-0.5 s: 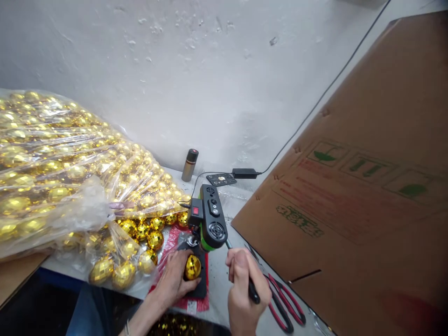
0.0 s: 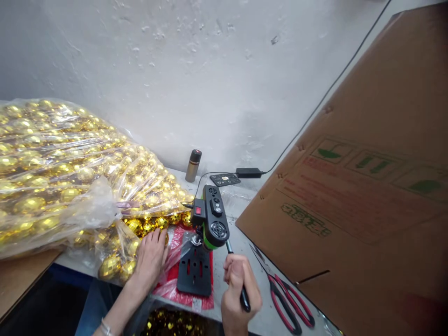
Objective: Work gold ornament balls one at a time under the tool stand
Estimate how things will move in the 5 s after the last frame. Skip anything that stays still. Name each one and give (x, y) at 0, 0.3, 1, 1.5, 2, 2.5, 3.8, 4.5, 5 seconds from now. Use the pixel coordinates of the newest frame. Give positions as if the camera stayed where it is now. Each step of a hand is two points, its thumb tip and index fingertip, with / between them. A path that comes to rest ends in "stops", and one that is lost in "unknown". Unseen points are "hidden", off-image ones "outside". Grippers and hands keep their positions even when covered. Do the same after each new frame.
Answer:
gold ornament ball: (162, 239) (171, 238) (193, 260) (199, 266) (199, 261) (199, 261) (199, 262) (196, 265) hidden
black-handled drill press lever: (239, 284) (241, 284) (246, 276) (247, 284) (240, 288) (234, 286) (233, 288) (248, 275) (239, 284)
left hand: (164, 246)/(167, 233) (172, 244)/(172, 230) (194, 264)/(186, 246) (198, 275)/(195, 253) (197, 274)/(198, 254) (197, 275)/(198, 258) (198, 274)/(199, 254) (197, 280)/(197, 257) (155, 246)/(156, 242)
right hand: (234, 262)/(222, 274) (237, 260)/(226, 276) (237, 250)/(229, 271) (237, 256)/(227, 274) (233, 269)/(223, 285) (233, 278)/(219, 293) (232, 280)/(218, 289) (239, 254)/(227, 268) (234, 262)/(223, 274)

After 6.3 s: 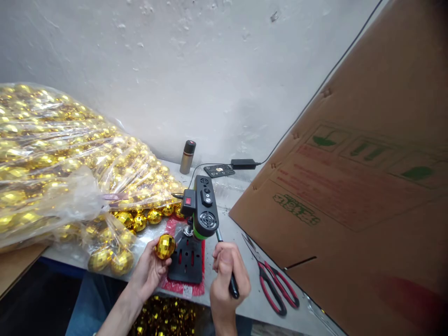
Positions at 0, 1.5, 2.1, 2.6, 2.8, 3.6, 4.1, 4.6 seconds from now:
gold ornament ball: (165, 246) (190, 252) (190, 252) (190, 252) (191, 253) (190, 252) (191, 253) hidden
black-handled drill press lever: (229, 273) (229, 275) (223, 279) (222, 280) (222, 280) (222, 278) (225, 273) (226, 271)
left hand: (162, 238)/(167, 239) (191, 261)/(191, 243) (191, 264)/(192, 244) (191, 264)/(192, 245) (191, 264)/(192, 245) (192, 264)/(193, 245) (194, 266)/(193, 245) (160, 221)/(159, 212)
right hand: (224, 251)/(212, 268) (224, 255)/(211, 267) (219, 269)/(207, 277) (219, 269)/(207, 280) (219, 269)/(207, 280) (217, 270)/(204, 279) (220, 260)/(210, 270) (222, 252)/(211, 265)

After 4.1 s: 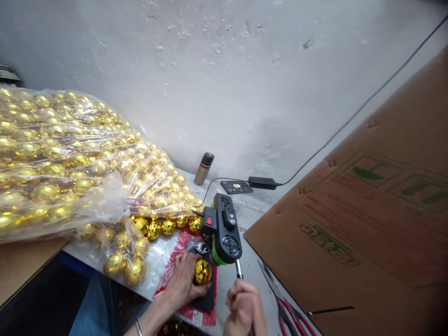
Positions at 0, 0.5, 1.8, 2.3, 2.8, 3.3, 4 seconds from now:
gold ornament ball: (168, 226) (168, 224) (198, 271) (199, 276) (202, 269) stops
black-handled drill press lever: (245, 306) (249, 305) (251, 308) (253, 309) (254, 310) (244, 310) (242, 306)
left hand: (202, 286)/(203, 262) (172, 231)/(171, 221) (198, 280)/(199, 258) (199, 285)/(200, 264) (203, 276)/(203, 262) (201, 281)/(201, 265) (201, 283)/(202, 266)
right hand: (239, 289)/(227, 298) (245, 283)/(230, 294) (246, 286)/(230, 295) (245, 285)/(231, 294) (247, 285)/(231, 296) (243, 295)/(226, 310) (240, 299)/(223, 310)

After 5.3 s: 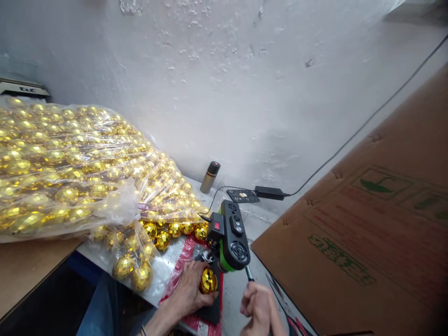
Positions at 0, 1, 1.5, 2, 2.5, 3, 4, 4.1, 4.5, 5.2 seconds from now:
gold ornament ball: (162, 239) (178, 250) (201, 274) (204, 275) (206, 280) (207, 283) (207, 282) (206, 282) (206, 283) hidden
black-handled drill press lever: (260, 305) (253, 320) (255, 322) (255, 323) (254, 326) (250, 325) (247, 323) (247, 323) (248, 323) (255, 320)
left hand: (209, 298)/(209, 272) (182, 244)/(182, 241) (203, 278)/(200, 260) (206, 284)/(204, 264) (207, 293)/(208, 271) (206, 296)/(207, 271) (207, 296)/(208, 273) (207, 297)/(207, 272) (207, 296)/(207, 271) (181, 238)/(180, 226)
right hand: (255, 290)/(240, 304) (250, 296)/(235, 302) (251, 298)/(237, 311) (252, 301)/(236, 315) (249, 304)/(233, 312) (246, 311)/(230, 322) (241, 314)/(227, 323) unknown

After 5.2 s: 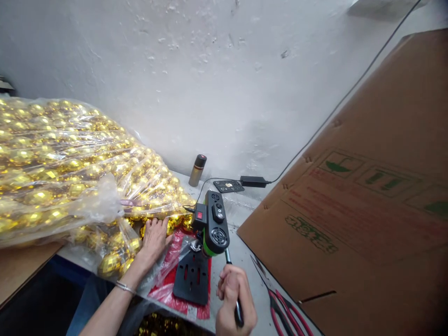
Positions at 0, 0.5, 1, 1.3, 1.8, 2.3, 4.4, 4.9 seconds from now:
gold ornament ball: (162, 227) (184, 260) (195, 268) (196, 268) (196, 267) (197, 268) (195, 274) (195, 274)
gold ornament ball: (146, 231) (146, 231) (146, 231) (146, 231) (146, 231) (146, 231) hidden (179, 250)
black-handled drill press lever: (235, 296) (245, 286) (242, 295) (240, 297) (231, 298) (230, 297) (239, 294) (239, 295)
left hand: (171, 232)/(169, 220) (188, 262)/(183, 252) (195, 280)/(196, 257) (196, 280)/(198, 259) (195, 284)/(197, 262) (195, 284)/(197, 263) unknown
right hand: (230, 273)/(219, 286) (241, 260)/(224, 278) (235, 269)/(222, 282) (233, 273)/(221, 285) (228, 288)/(215, 302) (226, 290)/(213, 302) (237, 268)/(222, 278) (234, 271)/(220, 279)

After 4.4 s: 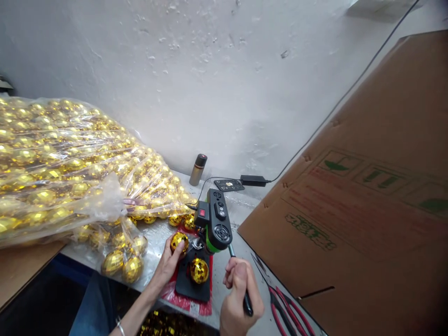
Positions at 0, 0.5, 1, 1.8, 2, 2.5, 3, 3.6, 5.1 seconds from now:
gold ornament ball: hidden (181, 248) (192, 260) (197, 267) (197, 266) (198, 267) (198, 267) (199, 267) hidden
black-handled drill press lever: (242, 289) (241, 290) (240, 291) (241, 293) (240, 295) (235, 296) (234, 296) (234, 288) (238, 286)
right hand: (240, 264)/(225, 274) (237, 267)/(223, 276) (236, 268)/(223, 278) (237, 272)/(224, 279) (235, 272)/(223, 284) (231, 285)/(219, 299) (230, 288)/(218, 299) (229, 287)/(218, 299) (238, 267)/(223, 282)

